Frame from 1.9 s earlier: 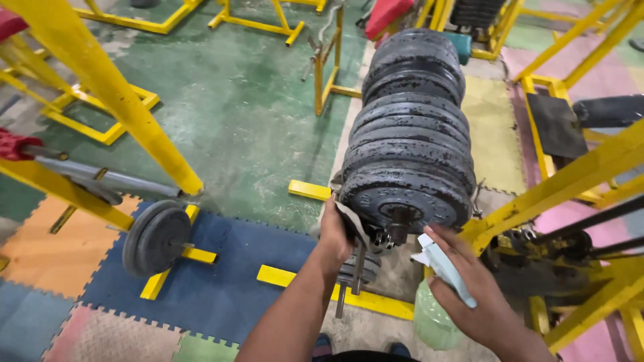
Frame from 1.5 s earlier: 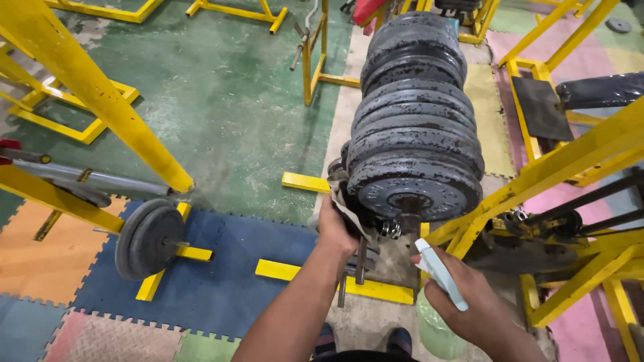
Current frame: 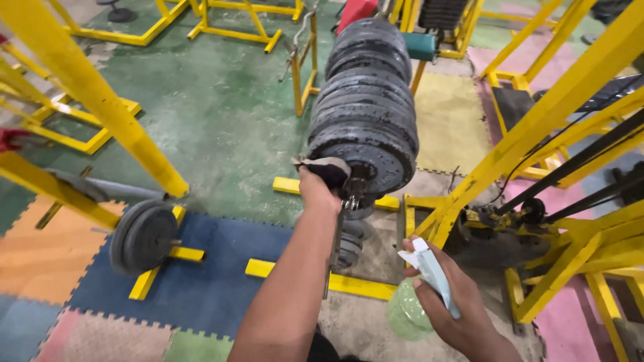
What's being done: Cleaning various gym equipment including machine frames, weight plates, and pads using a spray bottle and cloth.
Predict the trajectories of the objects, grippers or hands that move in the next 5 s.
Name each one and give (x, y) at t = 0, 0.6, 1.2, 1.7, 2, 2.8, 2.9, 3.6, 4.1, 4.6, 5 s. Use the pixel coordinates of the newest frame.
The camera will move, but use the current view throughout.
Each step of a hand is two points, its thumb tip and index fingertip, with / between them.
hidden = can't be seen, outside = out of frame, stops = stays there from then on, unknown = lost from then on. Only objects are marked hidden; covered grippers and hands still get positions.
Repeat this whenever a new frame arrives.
green spray bottle: (421, 293) (398, 273) (363, 243) (352, 219) (354, 208) (352, 206) (357, 210) (335, 218) (315, 212) (318, 199) (343, 185)
dark purple cloth with beige edge: (328, 171) (345, 130) (344, 113) (326, 127) (332, 128) (367, 108) (364, 105) (317, 128) (343, 127) (314, 144) (351, 123)
left hand: (301, 167)/(319, 163) (365, 145)/(357, 116) (380, 120)/(371, 89) (323, 102)/(326, 94) (329, 103)/(337, 92) (400, 126)/(410, 105) (394, 129)/(405, 104) (313, 103)/(319, 96) (357, 132)/(361, 109) (304, 114)/(325, 129) (364, 140)/(377, 123)
right hand: (419, 288)/(414, 244) (398, 267)/(395, 224) (363, 238)/(363, 200) (353, 204)/(363, 176) (358, 189)/(363, 161) (357, 198)/(368, 165) (363, 207)/(371, 172) (341, 211)/(347, 176) (320, 209)/(335, 171) (321, 195)/(330, 159) (348, 178)/(359, 139)

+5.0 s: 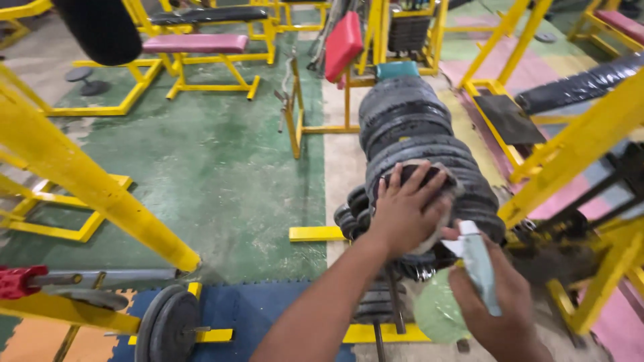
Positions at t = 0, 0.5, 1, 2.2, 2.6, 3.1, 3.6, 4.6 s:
green spray bottle: (458, 289) (468, 280) (439, 262) (335, 288) (319, 285) (330, 256) (368, 262) (320, 243)
dark purple cloth with beige edge: (421, 195) (429, 179) (424, 182) (362, 165) (349, 179) (340, 183) (386, 167) (362, 198)
left hand: (444, 214)/(450, 191) (461, 191)/(455, 153) (442, 209)/(453, 173) (360, 185)/(371, 160) (345, 180)/(359, 162) (334, 159)/(355, 157) (394, 189)/(403, 159) (342, 220)/(365, 208)
right hand: (457, 276)/(463, 230) (469, 272)/(465, 231) (440, 254)/(447, 217) (336, 285)/(359, 253) (321, 284)/(339, 255) (327, 249)/(344, 225) (372, 253)/(393, 220) (323, 238)/(356, 225)

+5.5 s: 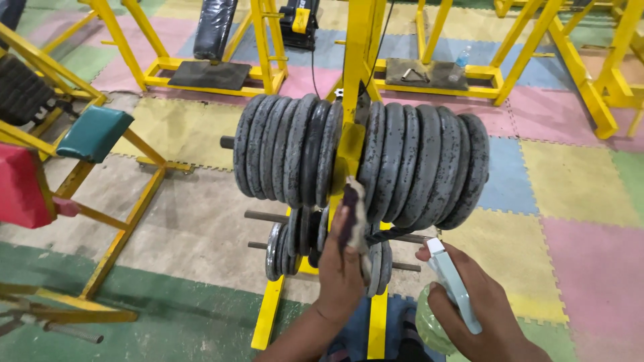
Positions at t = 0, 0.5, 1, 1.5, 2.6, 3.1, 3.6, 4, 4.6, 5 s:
green spray bottle: (444, 300) (465, 298) (471, 292) (466, 284) (440, 288) (399, 287) (392, 279) (396, 282) stops
dark purple cloth with beige edge: (353, 216) (382, 157) (403, 106) (405, 107) (339, 188) (277, 141) (286, 136) (300, 118) (300, 121) (304, 169)
left hand: (354, 243)/(347, 211) (411, 180)/(403, 141) (413, 103)/(401, 110) (413, 109)/(405, 99) (331, 216)/(332, 192) (277, 152)/(276, 141) (315, 164)/(305, 128) (346, 133)/(334, 105) (346, 152)/(340, 118) (329, 210)/(337, 186)
right hand: (435, 295)/(423, 256) (455, 293)/(446, 251) (460, 287)/(452, 247) (455, 277)/(449, 238) (430, 287)/(418, 243) (388, 282)/(366, 243) (382, 273)/(367, 237) (383, 276)/(371, 239) (385, 277)/(374, 239) (385, 282)/(373, 243)

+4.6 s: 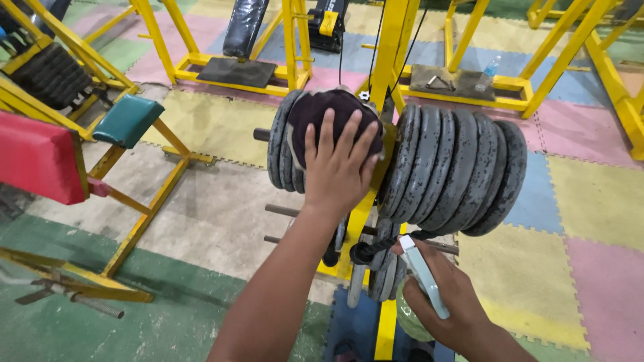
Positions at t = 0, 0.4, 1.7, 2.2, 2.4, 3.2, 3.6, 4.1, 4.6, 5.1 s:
green spray bottle: (420, 290) (420, 294) (447, 298) (488, 307) (483, 294) (476, 79) (481, 89) (476, 92) (443, 90) (444, 80)
dark purple cloth with beige edge: (332, 123) (330, 170) (345, 123) (346, 135) (346, 138) (363, 145) (363, 148) (350, 134) (349, 126) (350, 137)
left hand: (375, 156)/(372, 122) (352, 212)/(362, 189) (382, 146)/(376, 116) (382, 162)/(376, 131) (385, 161)/(375, 129) (393, 181)/(395, 145) (383, 185)/(390, 154) (370, 159)/(365, 125) (372, 148)/(370, 119) (383, 164)/(381, 130)
right hand: (409, 285)/(399, 245) (408, 290)/(399, 250) (437, 298)/(420, 253) (477, 309)/(455, 265) (465, 293)/(450, 250) (491, 41)/(499, 5) (478, 73)/(508, 40) (468, 70)/(521, 26) (423, 74)/(442, 63) (420, 59)/(430, 60)

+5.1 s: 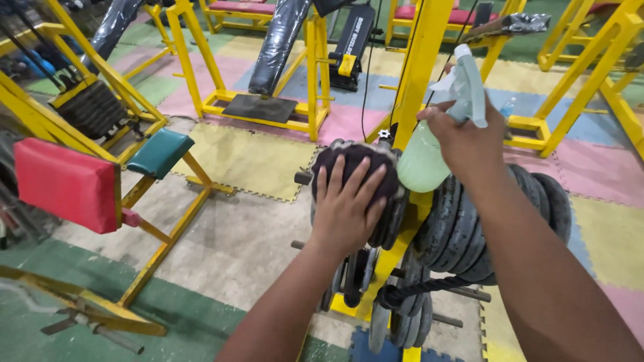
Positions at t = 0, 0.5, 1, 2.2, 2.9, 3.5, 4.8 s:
green spray bottle: (439, 126) (421, 138) (423, 139) (438, 143) (439, 136) (439, 138) (400, 214)
dark purple cloth with beige edge: (356, 173) (365, 145) (339, 189) (317, 204) (361, 153) (333, 202) (322, 164)
left hand: (387, 198)/(385, 167) (374, 147)/(372, 141) (349, 224)/(359, 197) (310, 219)/(317, 199) (372, 163)/(371, 147) (342, 232)/(331, 202) (314, 174)/(315, 165)
right hand: (417, 107)/(426, 108) (396, 124)/(412, 110) (407, 130)/(421, 106) (433, 131)/(456, 87) (436, 123)/(459, 81) (438, 126)/(463, 82) (396, 200)/(418, 156)

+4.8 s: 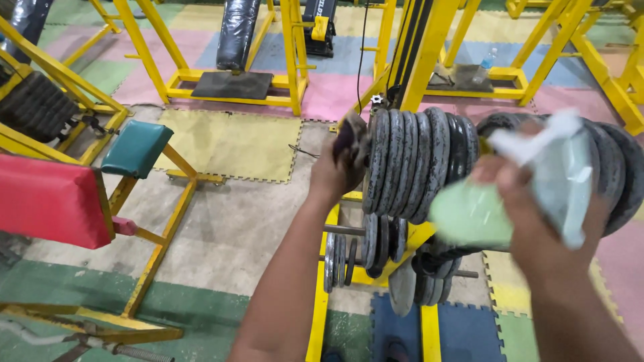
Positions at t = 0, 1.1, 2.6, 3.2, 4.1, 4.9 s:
green spray bottle: (508, 191) (420, 281) (488, 114) (464, 189) (403, 298) (425, 279)
dark purple cloth with beige edge: (350, 143) (371, 159) (400, 117) (311, 198) (349, 157) (351, 181)
left hand: (344, 155)/(342, 144) (377, 167)/(374, 146) (393, 128)/(393, 109) (299, 199)/(313, 200) (351, 154)/(347, 160) (365, 148)/(358, 166)
right hand: (502, 176)/(529, 125) (412, 266)/(409, 239) (485, 101)/(513, 45) (455, 171)/(462, 118) (394, 292)/(393, 253) (409, 279)/(402, 244)

